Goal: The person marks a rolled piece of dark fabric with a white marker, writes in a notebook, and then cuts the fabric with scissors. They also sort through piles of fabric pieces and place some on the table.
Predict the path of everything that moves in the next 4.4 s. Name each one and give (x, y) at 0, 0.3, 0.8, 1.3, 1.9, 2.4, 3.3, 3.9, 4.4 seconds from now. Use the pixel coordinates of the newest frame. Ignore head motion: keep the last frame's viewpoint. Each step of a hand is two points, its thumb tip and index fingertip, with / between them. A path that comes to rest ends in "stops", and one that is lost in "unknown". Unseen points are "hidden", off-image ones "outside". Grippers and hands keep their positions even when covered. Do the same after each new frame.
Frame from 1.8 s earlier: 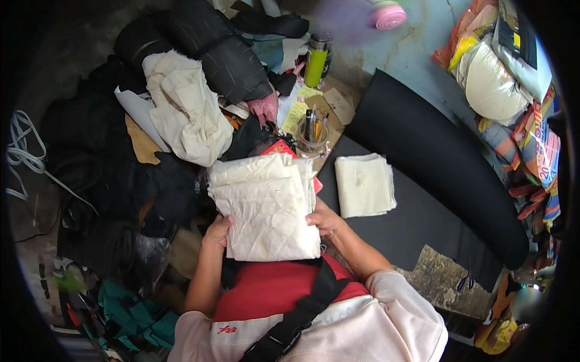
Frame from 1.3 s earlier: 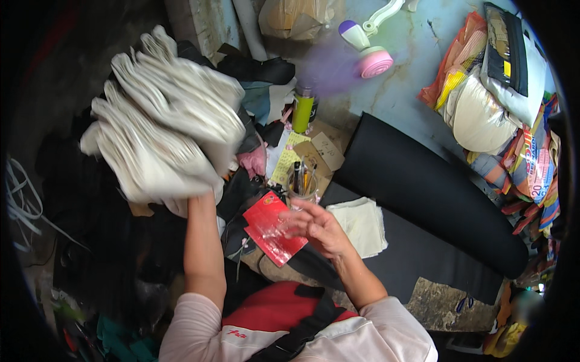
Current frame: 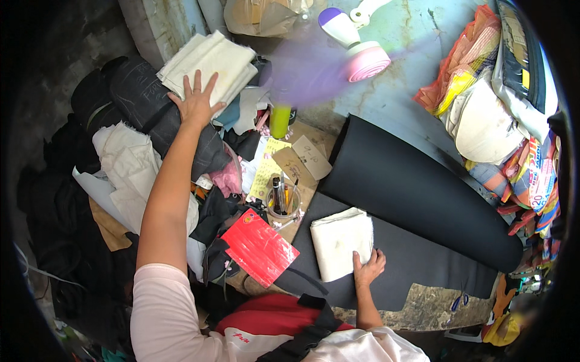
thick stack of folded cream cloth: (208, 71) (209, 68) (232, 93) stops
thin folded cream cloth: (342, 243) (342, 243) (341, 244) (351, 259) (309, 278) (162, 188) (203, 65) stops
left hand: (226, 107)/(220, 73) (225, 115)/(217, 76) (264, 198)/(262, 183) (317, 271)/(318, 252) (274, 283)/(275, 258) (147, 221)/(141, 201) (210, 99)/(180, 75) (284, 285)/(277, 260) (276, 279)/(270, 255)
right hand: (354, 254)/(373, 250) (354, 254)/(373, 250) (354, 250)/(363, 245) (364, 272)/(362, 250) (342, 281)/(342, 245) (319, 258)/(327, 249) (319, 260)/(324, 254) (383, 298)/(399, 292) (381, 295)/(396, 290)

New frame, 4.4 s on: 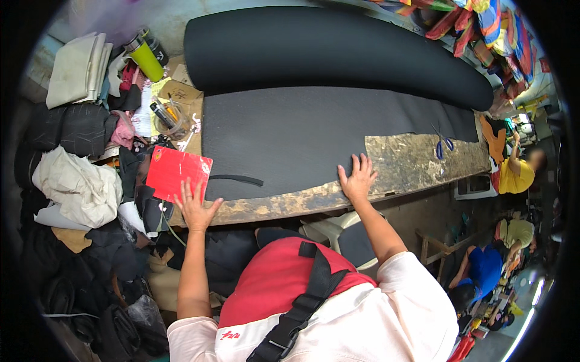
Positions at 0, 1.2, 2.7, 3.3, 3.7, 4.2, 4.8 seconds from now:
left hand: (220, 201)/(200, 180) (201, 202)/(189, 188) (194, 199)/(181, 187) (191, 198)/(176, 186) (244, 187)/(225, 198) (256, 180)/(232, 198) (255, 182)/(233, 198)
right hand: (340, 168)/(355, 156) (401, 162)/(414, 165) (399, 160)/(412, 164) (398, 160)/(412, 163) (402, 162)/(409, 160) (415, 161)/(420, 150) (416, 161)/(422, 150)

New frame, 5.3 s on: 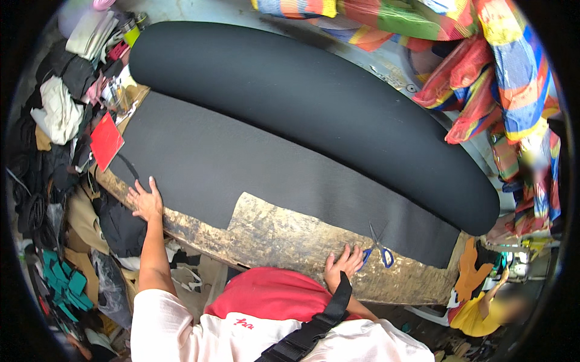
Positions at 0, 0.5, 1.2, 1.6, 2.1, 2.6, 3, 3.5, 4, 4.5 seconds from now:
left hand: (151, 179)/(135, 181) (156, 178)/(137, 181) (160, 179)/(142, 174) (163, 179)/(144, 172) (161, 179)/(146, 174) (161, 182)/(147, 178) (164, 186)/(147, 182) (159, 185)/(136, 185) (193, 199)/(168, 202) (188, 193)/(162, 198)
right hand: (332, 255)/(348, 246) (339, 253)/(353, 242) (353, 245)/(368, 234) (359, 245)/(373, 233) (359, 245)/(373, 233) (350, 246)/(365, 235) (348, 250)/(360, 239) (332, 256)/(348, 243) (355, 261)/(370, 248) (360, 259)/(367, 253)

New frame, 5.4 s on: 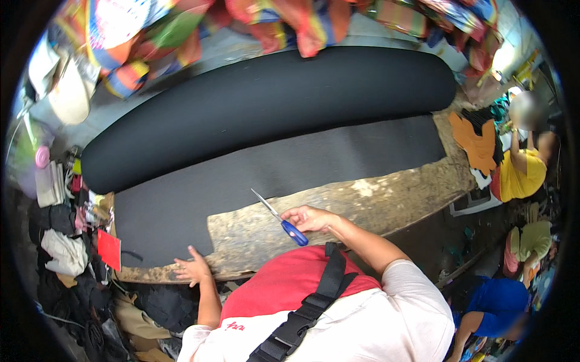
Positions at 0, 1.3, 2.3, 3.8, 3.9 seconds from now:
blue-handled scissors: (283, 222) (105, 246) stops
large roll of dark fabric: (267, 101) (227, 107) (233, 100) (172, 128) (172, 128)
pale numbered cardboard pattern: hidden (98, 182) (98, 182) (114, 178) (114, 178)
left hand: (191, 247)/(175, 260) (130, 238)/(114, 235) (130, 236)/(116, 235) (133, 242)/(117, 239) (133, 242)/(117, 239)
right hand: (290, 232)/(279, 219) (107, 189)/(105, 180) (123, 178)/(122, 163) (124, 208)/(127, 194) (124, 208)/(127, 194)

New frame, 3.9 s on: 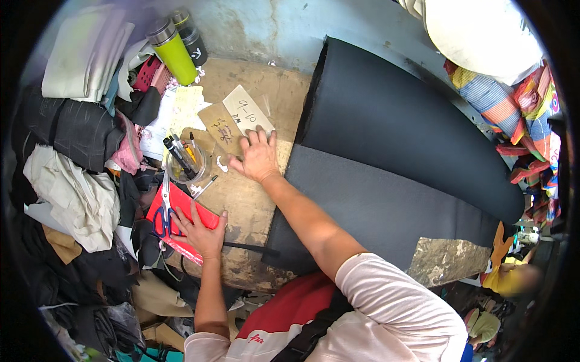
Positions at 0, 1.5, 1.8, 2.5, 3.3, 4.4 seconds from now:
clear plastic pen jar: (186, 163) (186, 106) (227, 78) (237, 200) (294, 223) (299, 226)
bunch of pens and markers: (179, 157) (176, 102) (216, 69) (224, 202) (267, 254) (279, 254)
pale numbered cardboard pattern: (247, 110) (236, 121) (240, 126) (231, 133) stops
left hand: (224, 215)/(191, 201) (211, 114)/(160, 96) (243, 84)/(198, 62) (263, 207)/(215, 189) (247, 234)/(259, 233) (284, 232)/(274, 217)
right hand: (230, 159)/(243, 140) (235, 147)/(251, 129) (235, 147)/(251, 131) (267, 220)/(243, 167) (300, 240)/(300, 203) (307, 241)/(300, 230)

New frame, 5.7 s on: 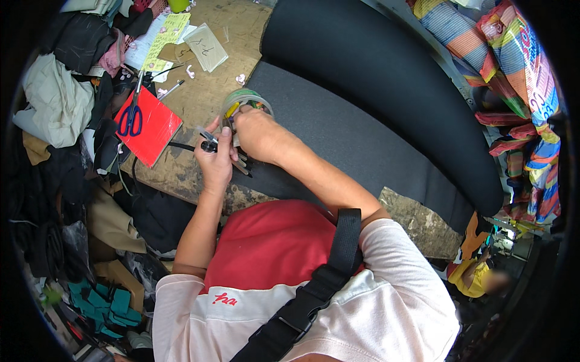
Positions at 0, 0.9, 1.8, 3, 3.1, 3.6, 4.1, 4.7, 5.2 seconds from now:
large roll of dark fabric: (399, 81) (399, 81) (399, 81) (399, 81) (399, 81) (399, 81) (399, 81) (399, 81) (394, 103)
clear plastic pen jar: (245, 109) (257, 135) (265, 135) (251, 127) (245, 128) (204, 38) (203, 6) outside outside
bunch of pens and markers: (220, 148) (229, 151) (250, 122) (237, 128) (232, 130) (188, 36) outside outside hidden
small white marker stick: hidden hidden (288, 108) (305, 112) (301, 111) (295, 109) (296, 109) (298, 105) (452, 163)
left hand: (226, 128)/(219, 116) (244, 130)/(246, 129) (278, 112)/(263, 115) (225, 169)/(203, 103) (244, 172)/(202, 107) (220, 47)/(191, 28) (216, 14)/(200, 7) (256, 18)/(252, 26) (254, 46)/(226, 46)
right hand: (244, 131)/(242, 128) (256, 145)/(256, 142) (272, 165)/(281, 105) (291, 122)/(306, 105) (292, 121)/(300, 108) (286, 124)/(292, 110) (286, 125)/(293, 110) (289, 120)/(294, 107) (428, 147)/(452, 153)

